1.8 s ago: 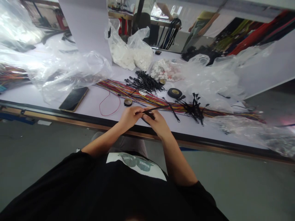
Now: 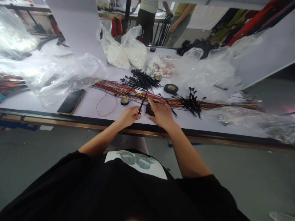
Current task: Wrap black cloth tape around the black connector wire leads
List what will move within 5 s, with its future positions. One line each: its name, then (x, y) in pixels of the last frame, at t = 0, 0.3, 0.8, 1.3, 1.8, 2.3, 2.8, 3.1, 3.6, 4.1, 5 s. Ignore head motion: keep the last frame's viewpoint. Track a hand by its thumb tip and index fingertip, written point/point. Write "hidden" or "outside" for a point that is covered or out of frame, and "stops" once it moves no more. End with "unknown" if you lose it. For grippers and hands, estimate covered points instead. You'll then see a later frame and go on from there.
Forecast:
large black cloth tape roll: (150, 109) (154, 108) (155, 108) (152, 104) (152, 104) (152, 104) (152, 104) (152, 104) (152, 104) (153, 108) (142, 111)
black connector wire lead: (143, 102) (151, 107) (173, 101) (186, 95) hidden hidden hidden hidden hidden hidden hidden
black connector wire lead: (171, 108) (171, 108) (169, 104) (183, 99) hidden hidden hidden hidden hidden hidden hidden
black connector wire lead: hidden hidden hidden hidden (127, 84) (142, 97) (133, 100) (144, 113) (145, 114) (138, 108) (138, 107)
left hand: (140, 116)/(141, 113) (145, 119)/(143, 122) (153, 123)/(153, 112) (128, 94)/(130, 94) (124, 87)/(125, 88) (127, 91)/(128, 89) (138, 105)/(138, 112) (145, 118)/(144, 119) (143, 117)/(143, 120) (140, 109)/(135, 112) (138, 111)/(138, 107)
right hand: (146, 115)/(145, 101) (148, 110)/(149, 113) (168, 106)/(168, 108) (183, 102)/(184, 101) (156, 100)/(154, 98) (139, 103)/(137, 107) (138, 123)/(136, 122) (145, 106)/(146, 110) (146, 109)/(147, 110) (158, 111)/(157, 105) (145, 116)/(143, 111)

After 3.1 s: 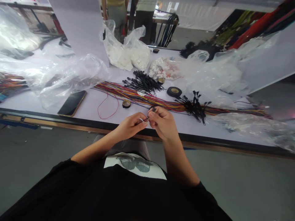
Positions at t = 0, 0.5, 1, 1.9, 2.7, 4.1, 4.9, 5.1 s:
large black cloth tape roll: (154, 110) (154, 110) (156, 113) (146, 117) (144, 106) (140, 108) (145, 111) (145, 105)
black connector wire lead: (147, 118) (148, 120) (141, 112) (141, 111) (145, 119) (149, 117) (153, 115) (154, 115)
left hand: (147, 123)/(146, 124) (145, 122)/(145, 125) (143, 113)/(138, 117) (141, 116)/(140, 112) (148, 120)/(143, 118) (140, 105)/(145, 113) (148, 116)/(147, 120) (149, 117)/(146, 113)
right hand: (148, 111)/(149, 115) (149, 115)/(150, 115) (161, 115)/(160, 109) (147, 121)/(146, 116) (147, 117)/(141, 115) (148, 113)/(151, 116) (147, 114)/(148, 115) (150, 112)/(152, 114)

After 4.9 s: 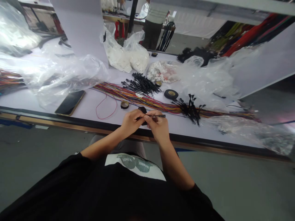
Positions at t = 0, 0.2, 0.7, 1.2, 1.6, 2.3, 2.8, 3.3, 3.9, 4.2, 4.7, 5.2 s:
large black cloth tape roll: (143, 112) (143, 106) (138, 111) (145, 119) (144, 111) (143, 131) (147, 124) (139, 111) (146, 131) (144, 112) (139, 111) (141, 128)
black connector wire lead: (150, 116) (151, 116) (152, 118) (152, 119) (154, 117) (156, 116) (154, 115) (157, 116) (156, 117) (157, 116) (157, 116) (160, 114)
left hand: (146, 117)/(144, 121) (147, 118)/(144, 114) (140, 111)/(145, 119) (146, 120)/(145, 120) (145, 118)/(144, 118) (141, 148)/(146, 120) (145, 118)/(143, 119) (143, 111)/(141, 116) (146, 135)/(143, 120) (144, 120)/(139, 120) (139, 106)/(143, 116) (141, 143)/(145, 118)
right hand: (145, 115)/(146, 116) (148, 113)/(149, 115) (149, 113)/(153, 119) (150, 113)/(153, 121) (146, 115)/(146, 117) (151, 111)/(156, 118) (148, 111)/(151, 117) (146, 114)/(149, 117) (148, 113)/(152, 119) (148, 112)/(151, 118) (147, 114)/(149, 118) (151, 111)/(155, 118)

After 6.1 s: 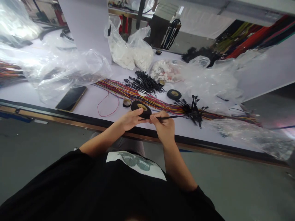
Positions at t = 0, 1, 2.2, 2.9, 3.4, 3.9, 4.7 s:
large black cloth tape roll: (141, 110) (144, 109) (147, 126) (146, 123) (150, 122) (149, 122) (161, 126)
black connector wire lead: (165, 118) (163, 118) (165, 114) (162, 117) (149, 105) (144, 108) (162, 120)
left hand: (143, 107)/(147, 110) (146, 117)/(144, 120) (149, 144)/(150, 116) (145, 120)/(142, 122) (145, 121)/(143, 120) (144, 122)/(139, 121) (148, 126)/(142, 131)
right hand: (150, 115)/(152, 120) (150, 111)/(152, 120) (151, 112)/(154, 118) (146, 116)/(147, 119) (147, 121)/(144, 117) (144, 121)/(145, 122) (152, 113)/(149, 116)

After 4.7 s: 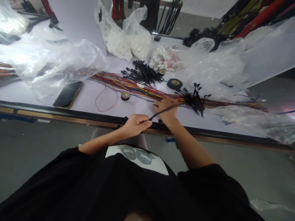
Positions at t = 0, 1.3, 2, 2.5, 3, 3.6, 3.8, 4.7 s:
large black cloth tape roll: (162, 118) (207, 112) (181, 112) (167, 109) (143, 91) (140, 89) (137, 90) (144, 87)
black connector wire lead: (162, 111) (197, 99) hidden hidden hidden hidden hidden hidden
black connector wire lead: hidden hidden (132, 75) (132, 88) (134, 92) (135, 92) (130, 97) (136, 90)
small white paper scrap: (141, 85) hidden (130, 83) (123, 81) (117, 86) (111, 91) (106, 93) (106, 93)
left hand: (149, 119)/(142, 124) (135, 78)/(134, 79) (135, 74)/(133, 74) (129, 77)/(127, 78) (132, 87)/(131, 89) (113, 91)/(116, 85) (131, 86)/(132, 84) (140, 89)/(136, 92)
right hand: (152, 106)/(150, 109) (192, 99)/(194, 102) (173, 109)/(174, 109) (159, 107)/(159, 107) (138, 79)/(142, 87) (137, 77)/(139, 83) (127, 91)/(129, 94) (142, 79)/(143, 82)

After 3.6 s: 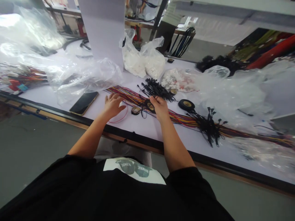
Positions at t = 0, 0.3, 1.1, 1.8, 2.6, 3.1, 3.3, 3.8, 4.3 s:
large black cloth tape roll: (150, 106) (147, 108) (155, 106) (145, 104) (149, 99) (135, 103) (142, 120) (140, 98) (138, 112)
black connector wire lead: (144, 109) (139, 113) (147, 108) (142, 107) (144, 108) (147, 108) (148, 106) (148, 106) (152, 107)
left hand: (124, 105)/(127, 99) (142, 103)/(143, 101) (151, 108)/(147, 110) (142, 103)/(142, 101) (146, 103)/(141, 106) (145, 106)/(143, 107) (146, 108)/(143, 107) (147, 109)/(142, 106) (145, 127)/(145, 110)
right hand: (149, 96)/(149, 101) (138, 107)/(139, 110) (153, 99)/(154, 101) (146, 106)/(145, 98) (146, 105)/(145, 99) (148, 107)/(147, 105) (147, 104)/(150, 109) (147, 102)/(149, 105) (148, 101)/(152, 106)

